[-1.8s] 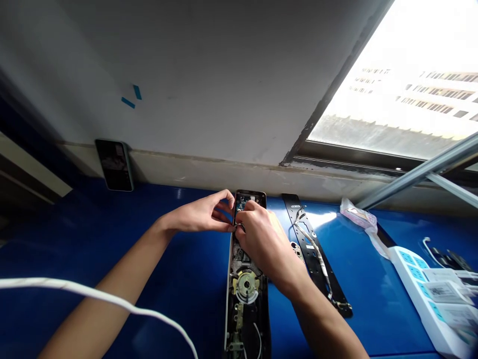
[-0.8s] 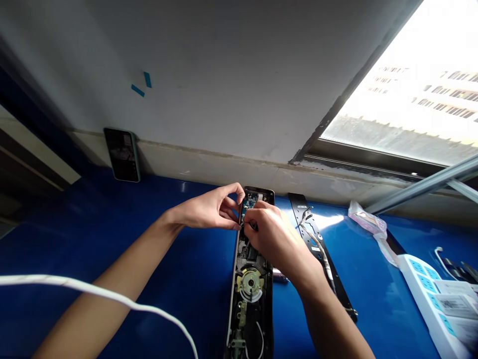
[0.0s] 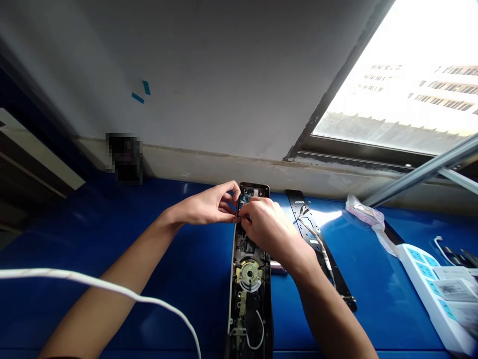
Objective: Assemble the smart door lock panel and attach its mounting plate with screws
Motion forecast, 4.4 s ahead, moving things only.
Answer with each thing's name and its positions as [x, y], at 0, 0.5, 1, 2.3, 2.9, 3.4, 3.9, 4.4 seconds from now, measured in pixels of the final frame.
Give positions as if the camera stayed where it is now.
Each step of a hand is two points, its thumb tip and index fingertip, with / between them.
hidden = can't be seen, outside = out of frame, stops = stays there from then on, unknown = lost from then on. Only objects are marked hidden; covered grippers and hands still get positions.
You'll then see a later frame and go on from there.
black smart door lock panel: [251, 269] [250, 273] [251, 282] [252, 283] [255, 287] [252, 278] [253, 264] [255, 263]
left hand: [243, 221]/[236, 202] [243, 229]/[234, 210] [243, 249]/[231, 227] [242, 317]/[229, 286] [239, 292]/[232, 276] [271, 236]/[280, 236] [270, 204]/[276, 205] [263, 200]/[270, 197]
right hand: [247, 218]/[242, 225] [246, 219]/[239, 224] [256, 233]/[238, 226] [263, 352]/outside [280, 288]/[276, 282] [272, 242]/[269, 239] [273, 233]/[276, 228] [271, 217]/[271, 215]

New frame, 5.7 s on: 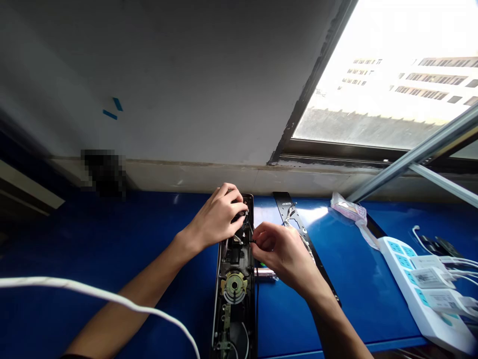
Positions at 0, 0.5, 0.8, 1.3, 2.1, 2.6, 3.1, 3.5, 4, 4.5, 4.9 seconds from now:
black smart door lock panel: [235, 280] [235, 280] [235, 280] [236, 281] [236, 280] [235, 279] [235, 279] [235, 278] [235, 282] [236, 288] [236, 292]
left hand: [244, 215]/[248, 212] [245, 214]/[248, 212] [245, 215]/[248, 213] [245, 215]/[248, 212] [245, 215]/[249, 213] [245, 213]/[249, 212] [246, 214]/[249, 213] [246, 212]/[249, 213] [247, 216]/[250, 213] [247, 245]/[248, 243] [246, 249]/[253, 245]
right hand: [254, 248]/[256, 248] [256, 246]/[254, 247] [257, 244]/[255, 246] [258, 244]/[255, 246] [256, 247]/[251, 248] [256, 244]/[250, 246] [250, 228]/[257, 222] [248, 227]/[256, 223] [253, 246]/[253, 217] [251, 251]/[248, 222] [249, 255]/[252, 222]

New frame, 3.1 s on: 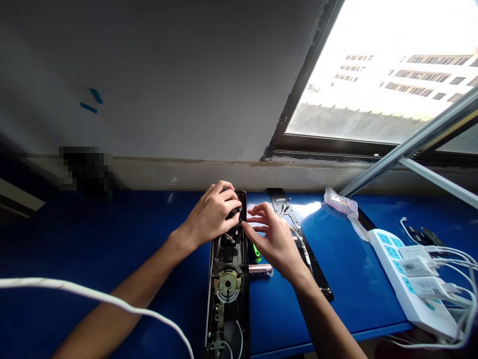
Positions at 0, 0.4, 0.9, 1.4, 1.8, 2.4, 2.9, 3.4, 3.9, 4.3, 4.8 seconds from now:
black smart door lock panel: [228, 278] [228, 277] [227, 282] [229, 287] [229, 291] [231, 295] [230, 291] [230, 292] [232, 299] [230, 293] [228, 283]
left hand: [238, 211]/[242, 210] [239, 210]/[241, 210] [240, 213]/[243, 210] [240, 243]/[241, 241] [239, 247]/[246, 242] [236, 288]/[248, 283] [237, 317]/[248, 325] [240, 319]/[249, 324] [231, 289]/[245, 288] [230, 250]/[241, 234] [227, 241]/[234, 223]
right hand: [243, 226]/[250, 219] [241, 224]/[249, 220] [246, 244]/[246, 214] [244, 249]/[240, 219] [242, 253]/[244, 219] [244, 292]/[248, 241] [251, 356]/[250, 272] [252, 353]/[247, 279] [251, 325]/[253, 252] [243, 251]/[250, 204] [241, 243]/[243, 200]

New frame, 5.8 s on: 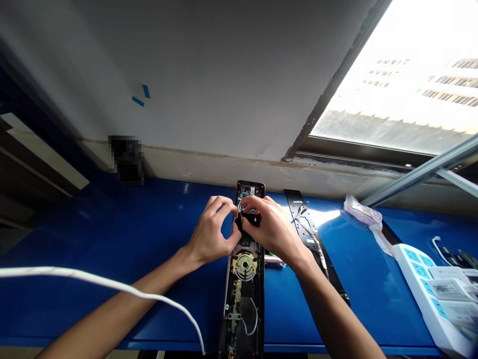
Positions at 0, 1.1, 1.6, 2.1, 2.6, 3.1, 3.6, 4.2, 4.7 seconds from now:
left hand: [235, 224]/[237, 220] [241, 214]/[237, 197] [243, 217]/[235, 193] stops
right hand: [247, 218]/[240, 208] [246, 206]/[246, 210] [249, 204]/[239, 203] [248, 208]/[236, 210] [247, 206]/[238, 207] [243, 200]/[241, 206] stops

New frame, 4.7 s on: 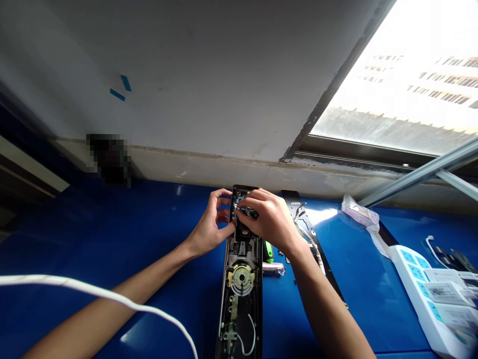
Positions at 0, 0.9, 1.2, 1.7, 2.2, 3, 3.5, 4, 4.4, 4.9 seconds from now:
left hand: [241, 223]/[231, 196] [242, 222]/[231, 195] [241, 219]/[231, 195] [240, 221]/[231, 194] [240, 221]/[231, 195] [240, 221]/[231, 192] [240, 219]/[231, 193] [238, 219]/[231, 190] [242, 235]/[244, 206] [243, 239]/[246, 213]
right hand: [239, 209]/[238, 210] [238, 210]/[237, 210] [239, 209]/[238, 209] [241, 207]/[238, 208] [240, 206]/[238, 212] [240, 205]/[242, 209] [240, 205]/[243, 213] [246, 212]/[243, 206] [254, 226]/[260, 214] [264, 233]/[261, 237]

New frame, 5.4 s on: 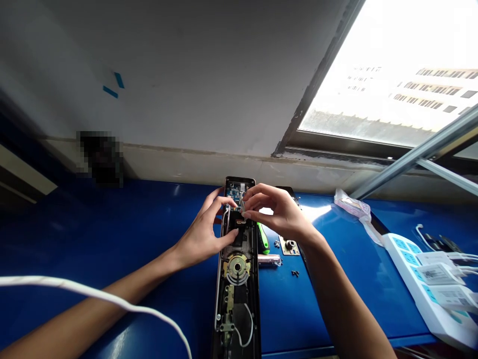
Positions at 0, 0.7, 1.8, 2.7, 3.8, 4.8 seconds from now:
left hand: [237, 229]/[237, 209] [237, 229]/[236, 210] [239, 230]/[235, 209] [239, 229]/[236, 208] [238, 229]/[240, 224] [241, 233]/[233, 217]
right hand: [243, 216]/[244, 204] [242, 215]/[239, 208] [242, 214]/[236, 206] [242, 214]/[233, 206] [249, 225]/[240, 226] [261, 225]/[265, 223]

